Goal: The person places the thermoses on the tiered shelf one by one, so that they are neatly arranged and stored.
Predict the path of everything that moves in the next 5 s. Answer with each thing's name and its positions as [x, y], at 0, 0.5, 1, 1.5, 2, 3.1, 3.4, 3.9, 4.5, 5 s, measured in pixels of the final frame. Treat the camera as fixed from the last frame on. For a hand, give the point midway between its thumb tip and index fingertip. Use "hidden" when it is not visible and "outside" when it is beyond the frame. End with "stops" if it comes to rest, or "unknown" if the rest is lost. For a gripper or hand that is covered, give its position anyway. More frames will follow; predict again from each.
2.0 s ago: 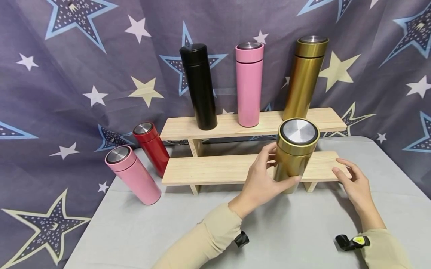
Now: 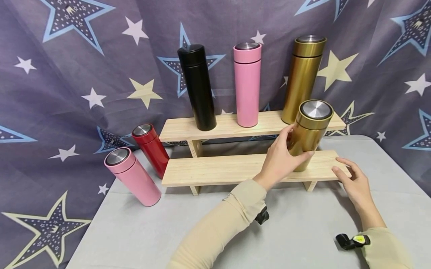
left hand: [299, 137] [298, 135] [298, 134] [296, 136] [284, 142] [241, 167] [220, 172] [196, 178] [169, 185] [145, 193]

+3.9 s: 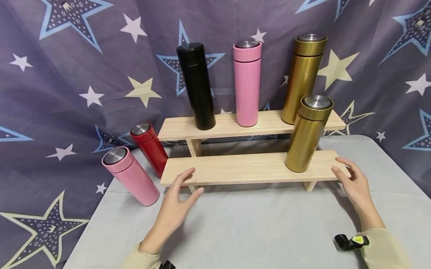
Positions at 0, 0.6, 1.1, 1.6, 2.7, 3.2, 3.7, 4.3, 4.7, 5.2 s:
pink thermos: [131, 176] [131, 176] [131, 176] [131, 176] [131, 176] [131, 177] [131, 177] [127, 176] [123, 174] [127, 171]
left hand: [195, 178] [168, 185] [143, 192] [127, 195] [130, 180] [134, 177] [136, 176] [134, 176] stops

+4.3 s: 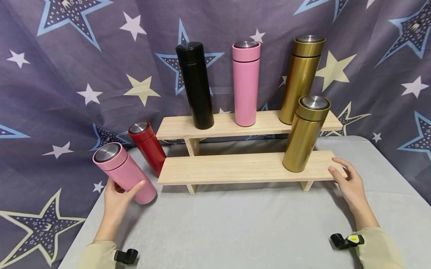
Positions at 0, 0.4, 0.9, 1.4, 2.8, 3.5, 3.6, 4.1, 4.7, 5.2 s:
pink thermos: [125, 174] [121, 172] [125, 169] [140, 166] [177, 161] [201, 154] [205, 153] [222, 146] [238, 141] [248, 137]
left hand: [132, 175] [129, 174] [131, 172] [144, 168] [179, 165] [201, 159] [205, 157] [221, 149] [237, 143] [245, 138]

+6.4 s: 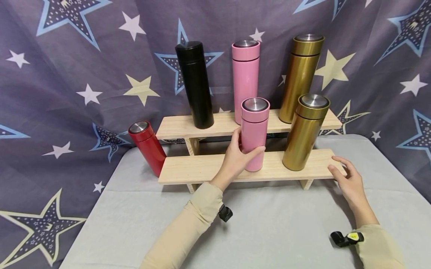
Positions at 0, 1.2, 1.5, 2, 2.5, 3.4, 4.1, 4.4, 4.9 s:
left hand: [250, 136] [221, 149] [209, 151] [189, 159] [170, 164] [147, 164] [143, 154] [144, 151] [147, 147]

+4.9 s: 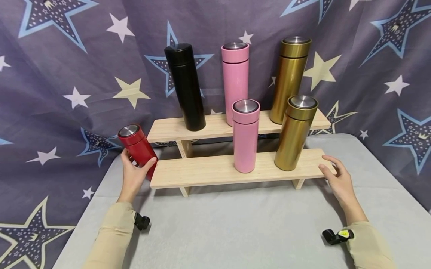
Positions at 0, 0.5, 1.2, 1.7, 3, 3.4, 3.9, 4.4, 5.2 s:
red thermos: [139, 151] [139, 151] [135, 151] [122, 152] [124, 151] [138, 150] [159, 148] [176, 144] [193, 142]
left hand: [138, 151] [140, 151] [135, 150] [123, 151] [128, 152] [141, 150] [160, 149] [176, 145] [191, 141]

